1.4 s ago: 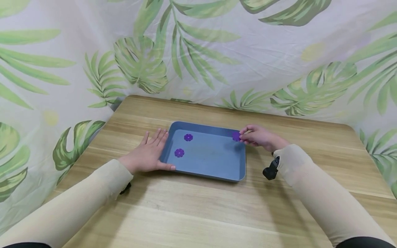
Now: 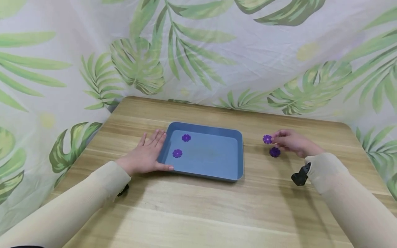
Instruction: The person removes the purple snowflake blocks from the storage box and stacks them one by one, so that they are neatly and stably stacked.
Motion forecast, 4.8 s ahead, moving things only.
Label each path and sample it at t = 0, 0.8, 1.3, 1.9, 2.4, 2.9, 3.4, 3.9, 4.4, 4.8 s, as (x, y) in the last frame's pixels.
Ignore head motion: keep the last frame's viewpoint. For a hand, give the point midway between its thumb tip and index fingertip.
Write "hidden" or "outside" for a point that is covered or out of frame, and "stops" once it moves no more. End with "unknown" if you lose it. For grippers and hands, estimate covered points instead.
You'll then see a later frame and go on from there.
purple snowflake block: (267, 139) (278, 148) (277, 150) stops
right hand: (262, 140) (272, 148) stops

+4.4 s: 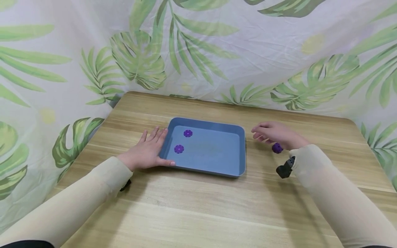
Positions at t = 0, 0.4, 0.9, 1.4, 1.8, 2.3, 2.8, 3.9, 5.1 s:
purple snowflake block: (179, 149) (179, 149) (179, 149) (179, 149) (179, 149) (179, 149) (178, 149) (188, 141) (232, 134)
right hand: (245, 130) (224, 126) (195, 129) (175, 137) (173, 142) (172, 147) (173, 149) (185, 140) (227, 133)

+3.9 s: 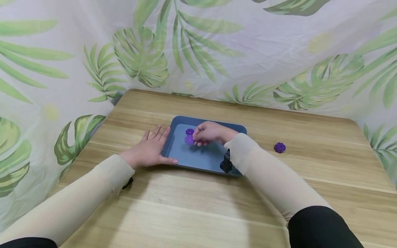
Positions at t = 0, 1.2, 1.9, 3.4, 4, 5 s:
purple snowflake block: (190, 140) (235, 133) (251, 131) (282, 141) (283, 144) (282, 146)
right hand: (187, 139) (229, 132) (246, 131) (276, 140) (278, 142) (278, 144)

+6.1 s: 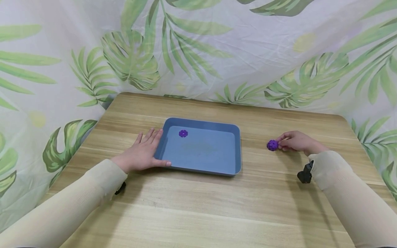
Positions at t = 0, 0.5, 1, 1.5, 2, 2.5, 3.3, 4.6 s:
right hand: (269, 143) (270, 137) (249, 127) (219, 120) (197, 122) (184, 125) (177, 133) (179, 137)

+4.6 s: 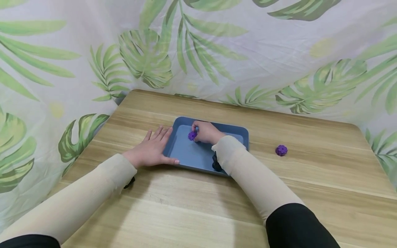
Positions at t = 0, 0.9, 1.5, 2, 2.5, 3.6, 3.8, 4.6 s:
purple snowflake block: (192, 136) (205, 131) (220, 130) (228, 130) (241, 133) (278, 139) (285, 140) (286, 148)
right hand: (187, 137) (200, 130) (214, 129) (224, 129) (236, 131) (271, 137) (277, 139) (279, 145)

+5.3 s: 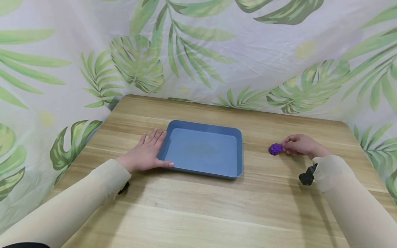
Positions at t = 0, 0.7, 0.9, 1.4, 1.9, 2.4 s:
right hand: (273, 146) (267, 146) (264, 147) (263, 147) stops

